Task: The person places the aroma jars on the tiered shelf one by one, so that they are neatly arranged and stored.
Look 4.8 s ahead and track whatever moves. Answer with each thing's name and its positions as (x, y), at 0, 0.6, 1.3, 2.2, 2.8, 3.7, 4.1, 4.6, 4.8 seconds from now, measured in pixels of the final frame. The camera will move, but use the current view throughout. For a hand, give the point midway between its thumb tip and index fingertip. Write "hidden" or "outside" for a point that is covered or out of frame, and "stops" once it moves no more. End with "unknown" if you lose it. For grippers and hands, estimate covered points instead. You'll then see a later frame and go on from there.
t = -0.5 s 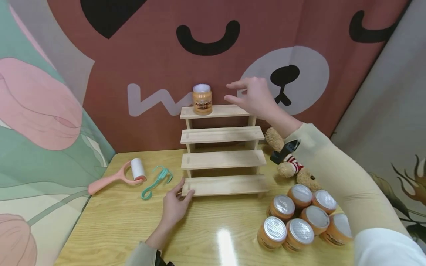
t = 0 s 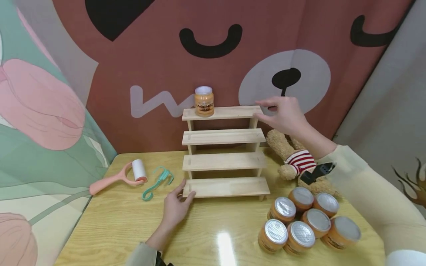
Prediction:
orange aroma jar with silver lid: (302, 199) (302, 199) (302, 199) (302, 199) (301, 198) (294, 162) (284, 143) (268, 121) (263, 112)
right hand: (257, 109) (284, 136) (300, 169) (297, 195) (298, 195) (295, 154) (286, 135) (271, 111) (266, 103)

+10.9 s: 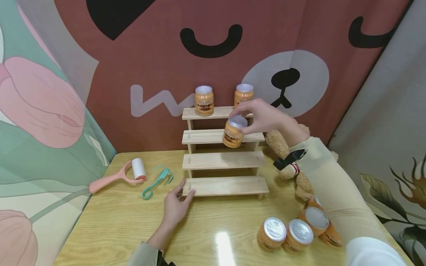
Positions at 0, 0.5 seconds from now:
orange aroma jar with silver lid: (235, 132) (218, 127)
right hand: (236, 124) (220, 121)

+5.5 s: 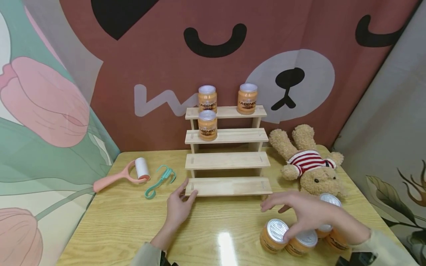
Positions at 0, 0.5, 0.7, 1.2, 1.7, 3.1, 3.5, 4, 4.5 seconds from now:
orange aroma jar with silver lid: (274, 236) (274, 236) (275, 236) (274, 224) (273, 196) (259, 134) (256, 126) (250, 125) (249, 125)
right hand: (274, 225) (273, 235) (274, 239) (272, 224) (272, 194) (262, 129) (258, 120) (253, 119) (252, 118)

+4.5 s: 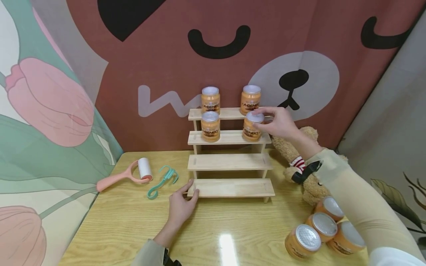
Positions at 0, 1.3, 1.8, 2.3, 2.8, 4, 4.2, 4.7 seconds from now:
right hand: (255, 120) (254, 119) (260, 115) (283, 118) (306, 134) (328, 186) (329, 194) (331, 207)

